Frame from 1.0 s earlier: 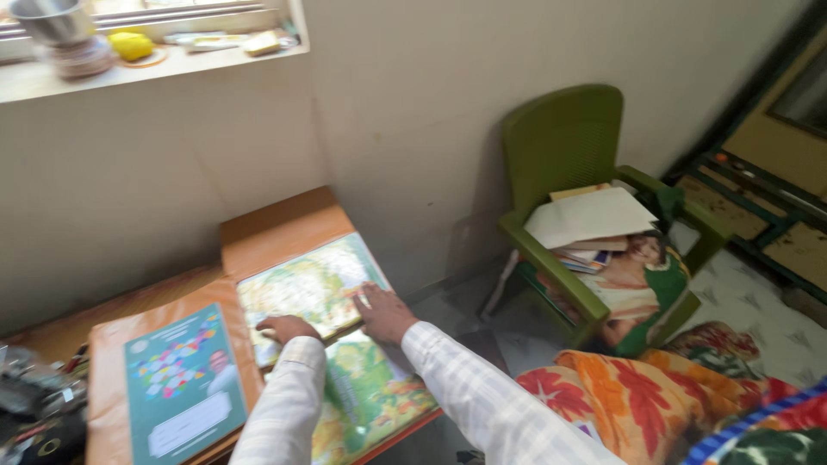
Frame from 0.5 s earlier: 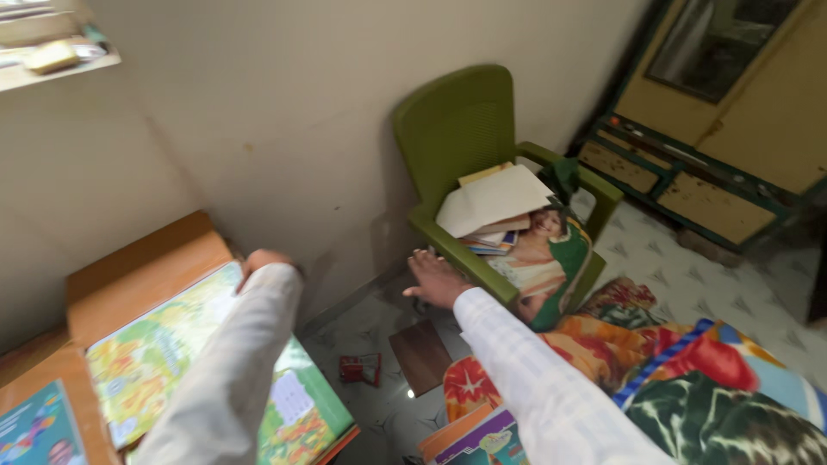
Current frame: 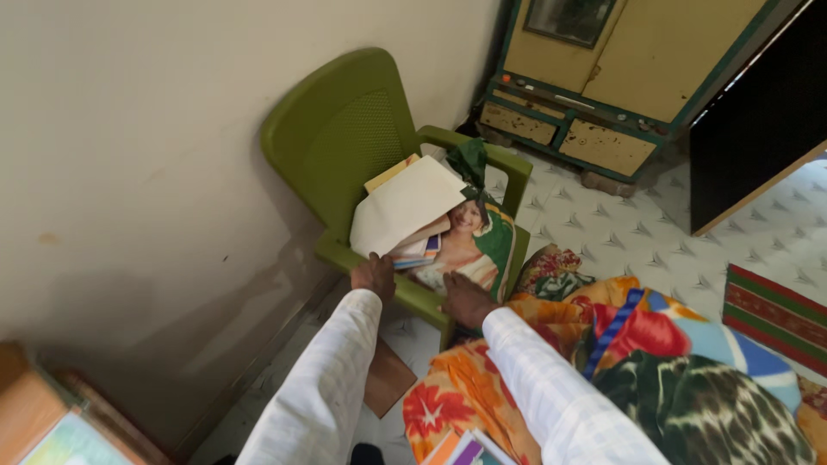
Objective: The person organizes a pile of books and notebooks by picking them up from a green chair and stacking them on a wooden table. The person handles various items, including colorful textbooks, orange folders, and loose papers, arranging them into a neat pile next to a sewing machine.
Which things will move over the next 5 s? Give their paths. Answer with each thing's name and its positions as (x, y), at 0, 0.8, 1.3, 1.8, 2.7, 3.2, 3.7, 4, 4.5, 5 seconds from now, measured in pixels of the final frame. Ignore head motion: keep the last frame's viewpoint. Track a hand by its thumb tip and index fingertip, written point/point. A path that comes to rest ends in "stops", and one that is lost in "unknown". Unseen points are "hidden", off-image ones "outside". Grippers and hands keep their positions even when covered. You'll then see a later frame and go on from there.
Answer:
bunch of loose white paper sheets: (406, 205) (398, 198) (405, 199) (390, 150) (250, 186) outside outside outside outside outside
left hand: (392, 286)/(384, 264) (412, 242)/(406, 220) (399, 245)/(404, 233) (385, 180)/(387, 167) (171, 170)/(166, 153) outside outside outside outside outside
right hand: (442, 308)/(448, 275) (424, 300)/(425, 299) (454, 207)/(456, 204) (438, 127)/(430, 128) (345, 137)/(366, 102) outside outside outside outside outside

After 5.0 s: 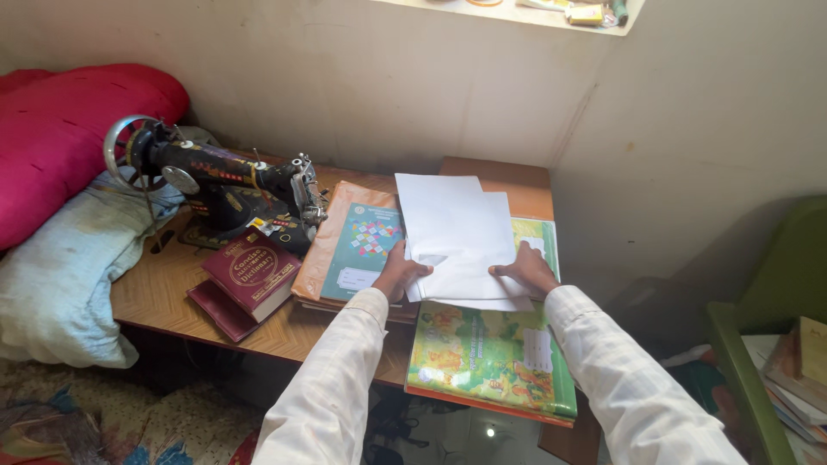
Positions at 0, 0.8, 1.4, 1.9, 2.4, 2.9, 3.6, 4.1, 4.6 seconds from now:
bunch of loose white paper sheets: (459, 242) (433, 250) (498, 253) (327, 160) (130, 255) (145, 284) (162, 258) (162, 258) hidden
left hand: (431, 268)/(416, 242) (397, 282)/(378, 239) (457, 269)/(453, 237) (299, 216)/(276, 185) (165, 309)/(118, 302) (198, 312)/(136, 329) (425, 219)/(407, 188) (622, 297)/(622, 256) (797, 377)/(812, 331)
right hand: (490, 272)/(520, 253) (477, 280)/(479, 239) (542, 273)/(551, 246) (396, 191)/(400, 155) (242, 230)/(215, 209) (274, 267)/(259, 250) (466, 245)/(480, 212) (638, 322)/(664, 288) outside

